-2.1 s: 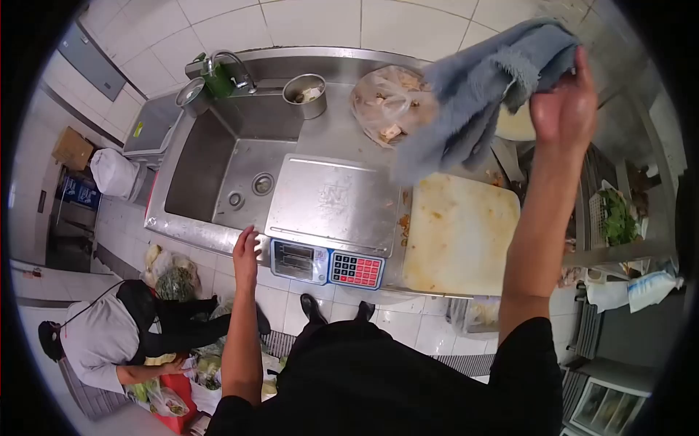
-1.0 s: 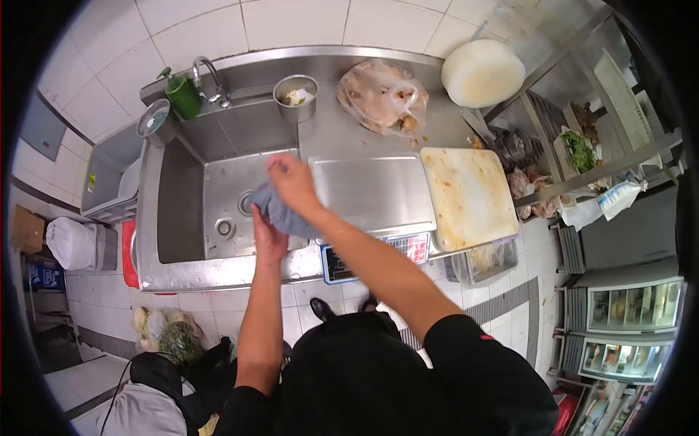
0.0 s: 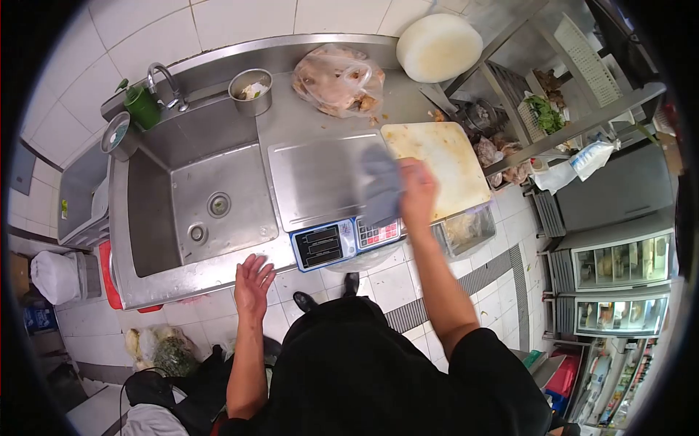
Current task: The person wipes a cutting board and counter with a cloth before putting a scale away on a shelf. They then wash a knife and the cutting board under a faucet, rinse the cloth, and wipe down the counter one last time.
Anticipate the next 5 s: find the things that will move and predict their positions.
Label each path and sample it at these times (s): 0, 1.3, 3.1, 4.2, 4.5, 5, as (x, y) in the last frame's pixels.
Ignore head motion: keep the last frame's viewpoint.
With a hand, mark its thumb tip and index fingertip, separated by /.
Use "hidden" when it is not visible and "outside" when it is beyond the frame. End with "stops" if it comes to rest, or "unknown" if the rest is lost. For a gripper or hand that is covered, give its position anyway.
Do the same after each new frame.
blue-gray cloth: (382, 187) (443, 174) stops
blue digital scale with steel platter: (336, 197) (324, 158) hidden hidden hidden hidden
left hand: (236, 265)/(254, 256) (306, 364)/(193, 285) unknown
right hand: (405, 164)/(395, 163) (459, 163)/(426, 108) unknown

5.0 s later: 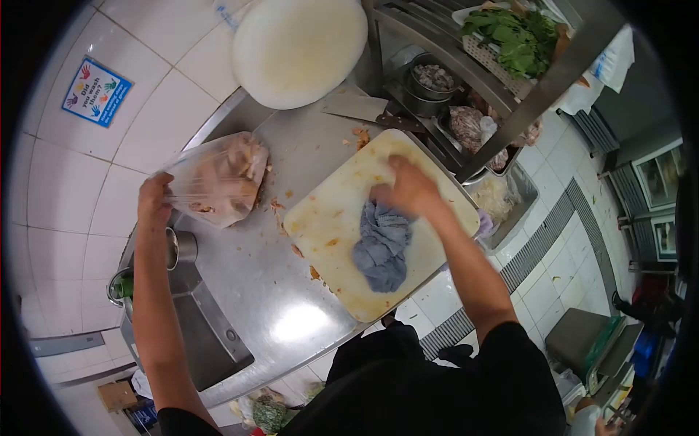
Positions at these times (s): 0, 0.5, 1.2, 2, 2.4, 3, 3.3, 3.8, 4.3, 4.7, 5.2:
blue-gray cloth: (383, 244) (444, 201) (392, 253) (483, 234) (496, 200) (489, 197) (376, 195) (292, 302) stops
clear plastic bag of meat: (218, 180) (188, 223) (171, 344) (301, 62) outside outside stops
cleaver with brown handle: (363, 108) (363, 108) (363, 108) (363, 108) (363, 108) (363, 108) (363, 108) (367, 105) (255, 233) (196, 316) (173, 305)
left hand: (169, 173)/(165, 177) (68, 202)/(66, 204) (71, 355)/(67, 341) unknown
right hand: (377, 189)/(384, 159) (453, 205)/(449, 177) (406, 244)/(402, 239) (506, 223)/(500, 217) (520, 182)/(514, 178) (509, 169)/(498, 166) (408, 119)/(408, 109) (395, 127)/(401, 114) (279, 274)/(281, 262) (206, 336)/(206, 324) (182, 324)/(183, 318)

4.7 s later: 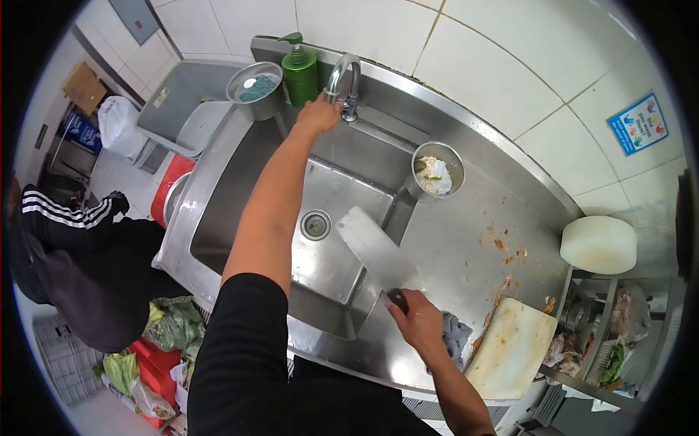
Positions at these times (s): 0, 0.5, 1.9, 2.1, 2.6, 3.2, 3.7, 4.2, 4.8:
cleaver with brown handle: (377, 253) (317, 167) (292, 187) (285, 188) (297, 151) (302, 173) (302, 156) (287, 176) (271, 176)
teal scouring sponge: (258, 89) (258, 89) (262, 88) (261, 89) (293, 168) (319, 167) (316, 189) (323, 132) (293, 158)
left hand: (337, 105)/(329, 96) (316, 187)/(319, 191) (283, 225)/(279, 213) (278, 226)/(273, 213) (278, 204)/(272, 202) (289, 208)/(281, 204) (290, 203)/(282, 193) (267, 212)/(271, 212) (259, 202)/(263, 202)
right hand: (391, 304)/(402, 293) (321, 213)/(328, 209) (252, 101)/(261, 73) (254, 95)/(261, 78) (289, 170)/(282, 159) (308, 167)/(302, 164) (310, 163)/(311, 171) (303, 133)/(307, 122) (267, 161)/(271, 153)

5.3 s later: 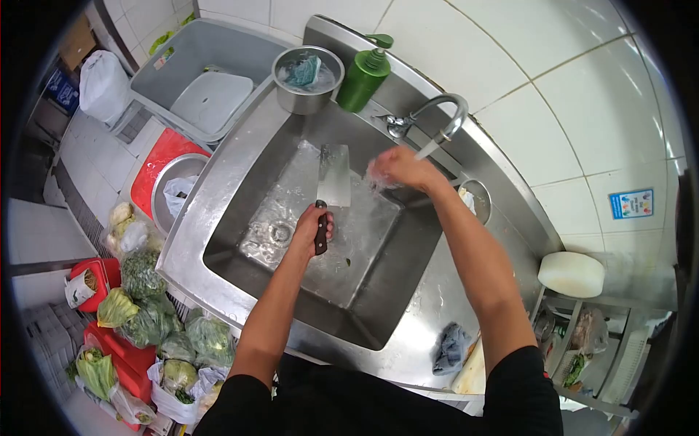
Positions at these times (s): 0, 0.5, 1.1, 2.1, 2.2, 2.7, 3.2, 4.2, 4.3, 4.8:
blue-gray cloth: (451, 349) (451, 349) (451, 349) (451, 349) (451, 349) (451, 349) (451, 349) (539, 368) (552, 363) (537, 310)
cleaver with brown handle: (333, 183) (342, 177) (339, 175) (373, 192) (384, 199) (400, 277) (454, 351) (506, 366) stops
left hand: (321, 205)/(323, 206) (349, 192)/(350, 196) (363, 183)/(361, 185) (362, 164)/(362, 168) (366, 165)/(365, 170) (382, 105)/(382, 107) (326, 189)/(326, 186) (534, 374)/(541, 375) (538, 368)/(545, 367) (506, 350)/(512, 345)
right hand: (370, 166)/(377, 182) (384, 144)/(391, 161) (389, 133)/(384, 153) (390, 227)/(403, 236) (397, 234)/(408, 243) (415, 330)/(420, 323) (457, 369)/(463, 365) (548, 357)/(545, 349) (562, 354)/(563, 348) (529, 315)/(534, 310)

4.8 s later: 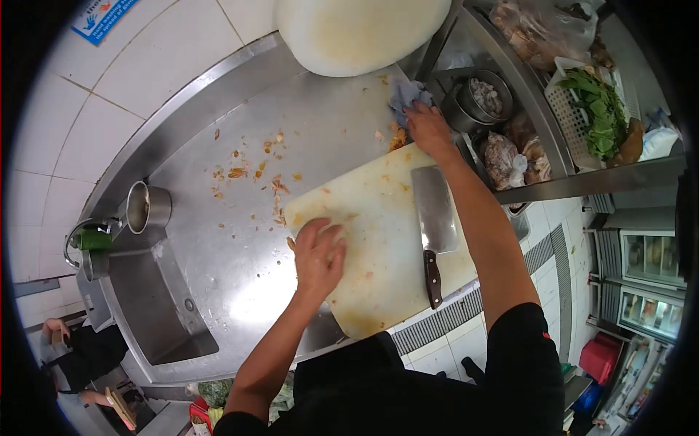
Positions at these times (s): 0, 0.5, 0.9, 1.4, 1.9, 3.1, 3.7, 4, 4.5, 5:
blue-gray cloth: (408, 100) (351, 97) (318, 75) (240, 92) (155, 147) (165, 159) (121, 243) (111, 262) (146, 206) (120, 266)
steel cup with food scraps: (147, 207) (147, 207) (147, 207) (147, 207) (140, 215) (135, 290) (122, 290) (97, 264) (145, 184) (151, 181)
left hand: (344, 242)/(344, 225) (339, 252)/(332, 233) (341, 252)/(333, 232) (312, 251)/(300, 230) (145, 231)/(140, 239) (142, 306)/(137, 311) (131, 311)/(125, 314) (103, 290)/(98, 292) (143, 207)/(136, 209) (137, 214)/(127, 207)
right hand: (406, 122)/(409, 106) (366, 91)/(364, 84) (346, 102)/(344, 92) (306, 87)/(314, 81) (226, 129)/(229, 122) (300, 100)/(300, 95) (169, 222)/(166, 214) (137, 225)/(132, 222) (267, 113)/(261, 99) (217, 226)/(219, 214)

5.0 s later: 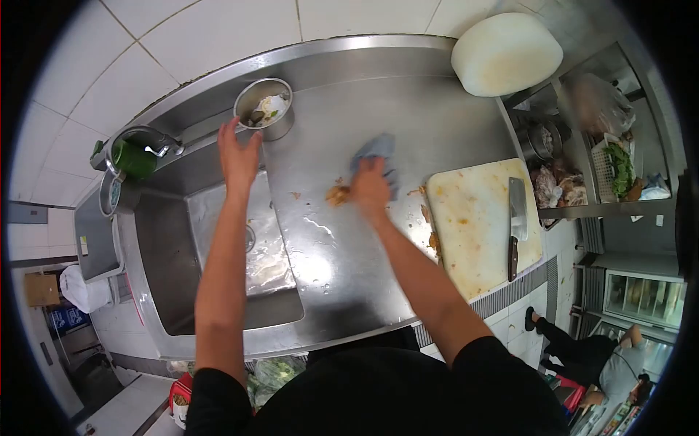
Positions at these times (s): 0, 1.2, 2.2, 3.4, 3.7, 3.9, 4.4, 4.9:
blue-gray cloth: (377, 163) (401, 186) (489, 343) (190, 247) (366, 197) (426, 185) (196, 231) (385, 291)
left hand: (257, 133)/(241, 121) (423, 198)/(425, 183) (499, 324)/(506, 323) (186, 224)/(182, 217) (377, 185)/(368, 163) (441, 204)/(435, 179) (193, 217)/(187, 214) (370, 313)/(382, 299)
right hand: (357, 177)/(358, 166) (416, 377)/(413, 377) (413, 404)/(410, 402) (396, 407)/(394, 404) (406, 409)/(404, 406) (399, 415)/(398, 412) (396, 413)/(395, 409) (498, 333)/(496, 329)

